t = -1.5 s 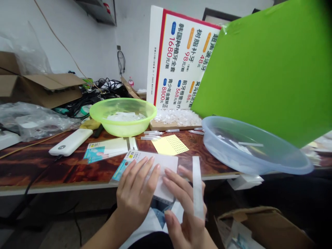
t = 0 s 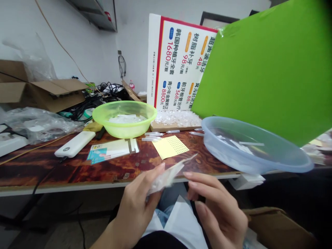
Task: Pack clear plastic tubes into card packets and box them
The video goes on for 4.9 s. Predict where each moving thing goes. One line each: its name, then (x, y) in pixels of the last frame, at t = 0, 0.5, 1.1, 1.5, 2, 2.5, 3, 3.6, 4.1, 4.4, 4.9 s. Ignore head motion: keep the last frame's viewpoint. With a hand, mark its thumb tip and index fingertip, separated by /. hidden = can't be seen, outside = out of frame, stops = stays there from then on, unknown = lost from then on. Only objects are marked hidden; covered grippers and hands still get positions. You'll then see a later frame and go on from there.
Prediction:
white and teal card packet in clear sleeve: (165, 178) (169, 208) (159, 186) (157, 190) (164, 195) (174, 225) (171, 228) (168, 234) (168, 234) (168, 235) (172, 234)
white adhesive backing strip: (188, 160) (171, 179) (253, 128) (235, 135) hidden hidden hidden hidden hidden hidden hidden
left hand: (159, 187)/(166, 169) (167, 215)/(173, 168) (156, 189)/(162, 170) (155, 193)/(159, 172) (161, 189)/(156, 168) (165, 191)/(170, 188) (163, 189)/(162, 183) (149, 196)/(153, 210) (147, 196)/(153, 207) (149, 195)/(154, 207) (160, 205)/(152, 204)
right hand: (192, 199)/(185, 186) (181, 192)/(175, 180) (254, 120)/(250, 125) (242, 121)/(237, 128) (271, 127)/(255, 117) (175, 189)/(169, 191) (177, 191)/(169, 189) (184, 202)/(182, 213) (184, 201)/(188, 217) (184, 201)/(188, 219) (176, 199)/(182, 184)

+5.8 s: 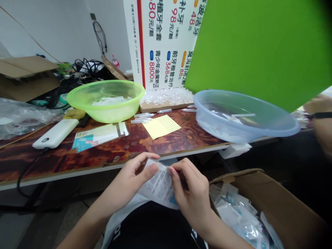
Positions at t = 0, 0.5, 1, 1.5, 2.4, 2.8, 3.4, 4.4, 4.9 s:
white and teal card packet in clear sleeve: (160, 184) (160, 182) (163, 171) (160, 176) (157, 176) (170, 166) (160, 174) (176, 180) hidden
left hand: (158, 164)/(159, 161) (160, 157)/(158, 171) (134, 145)/(144, 149) (166, 160)/(164, 164) (152, 151)/(156, 154) (163, 173)/(161, 175) (156, 167)/(154, 177) (165, 173)/(163, 197) (107, 136)/(104, 127)
right hand: (173, 169)/(170, 176) (171, 168)/(168, 174) (179, 157)/(177, 164) (172, 166)/(169, 170) (171, 165)/(167, 168) (176, 145)/(176, 154) (168, 172)/(152, 165) (174, 164)/(177, 146) unknown

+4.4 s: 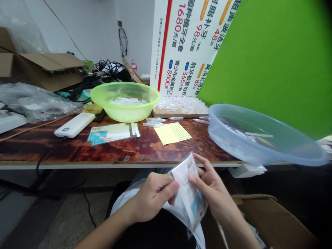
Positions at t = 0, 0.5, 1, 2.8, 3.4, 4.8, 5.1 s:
white and teal card packet in clear sleeve: (112, 136) (112, 136) (118, 131) (118, 129) (146, 148) (128, 163) (120, 157)
white adhesive backing strip: hidden hidden hidden (142, 131) (168, 139) (165, 170) (171, 181)
pair of clear plastic tubes: hidden hidden (150, 123) (190, 129) (249, 219) (157, 175) hidden
left hand: (179, 181)/(174, 206) (121, 134)/(119, 125) (117, 136)/(116, 134) (113, 138)/(102, 135) (144, 150)/(143, 149) (138, 172)/(151, 156) (147, 178)/(156, 161)

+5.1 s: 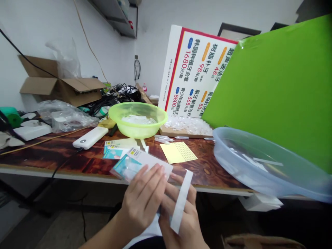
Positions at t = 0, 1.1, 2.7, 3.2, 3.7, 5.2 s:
white and teal card packet in clear sleeve: (145, 172) (144, 180) (158, 203) (158, 204) (156, 204) (167, 214)
white adhesive backing strip: (182, 201) (179, 196) (253, 128) (235, 137) (250, 146) hidden
left hand: (159, 196)/(168, 179) (145, 186)/(153, 173) (156, 184)/(151, 165) (159, 185)/(153, 167) (157, 186)/(152, 165) (169, 187)/(161, 169)
right hand: (165, 206)/(151, 193) (156, 206)/(146, 194) (256, 124)/(258, 131) (232, 130)/(241, 144) (236, 136)/(242, 141) unknown

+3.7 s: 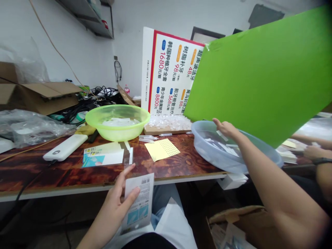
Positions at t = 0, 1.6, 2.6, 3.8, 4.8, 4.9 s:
white and teal card packet in clear sleeve: (139, 202) (148, 209) (153, 229) (151, 233) (148, 221) (147, 218)
left hand: (138, 185)/(133, 165) (148, 184)/(143, 168) (147, 187)/(148, 187) (131, 197)/(135, 208) (135, 196)/(122, 199) (136, 197)/(121, 195)

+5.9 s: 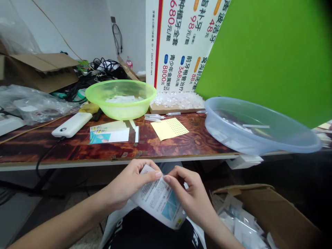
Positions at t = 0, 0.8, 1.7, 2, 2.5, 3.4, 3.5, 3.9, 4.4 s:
white and teal card packet in clear sleeve: (160, 198) (167, 176) (172, 177) (187, 184) hidden hidden hidden hidden hidden
clear plastic tube: hidden (199, 111) (199, 111) (199, 111) (199, 111) (195, 110) (194, 110) (170, 113) (155, 117)
pair of clear plastic tubes: hidden hidden hidden hidden (152, 119) (152, 119) (152, 119) (152, 119) (150, 127)
left hand: (165, 173)/(160, 178) (161, 174)/(163, 165) (168, 171)/(170, 164) (176, 185)/(177, 195) (116, 141)/(114, 134) (114, 143)/(116, 138) (114, 143)/(116, 138) (118, 145)/(118, 137) (123, 150)/(123, 139)
right hand: (165, 174)/(170, 188) (179, 162)/(180, 164) (173, 160)/(179, 141) (182, 168)/(184, 157) (214, 154)/(212, 148) (191, 111)/(195, 109) (189, 112)/(194, 109) (171, 118)/(173, 116) (156, 120)/(155, 118)

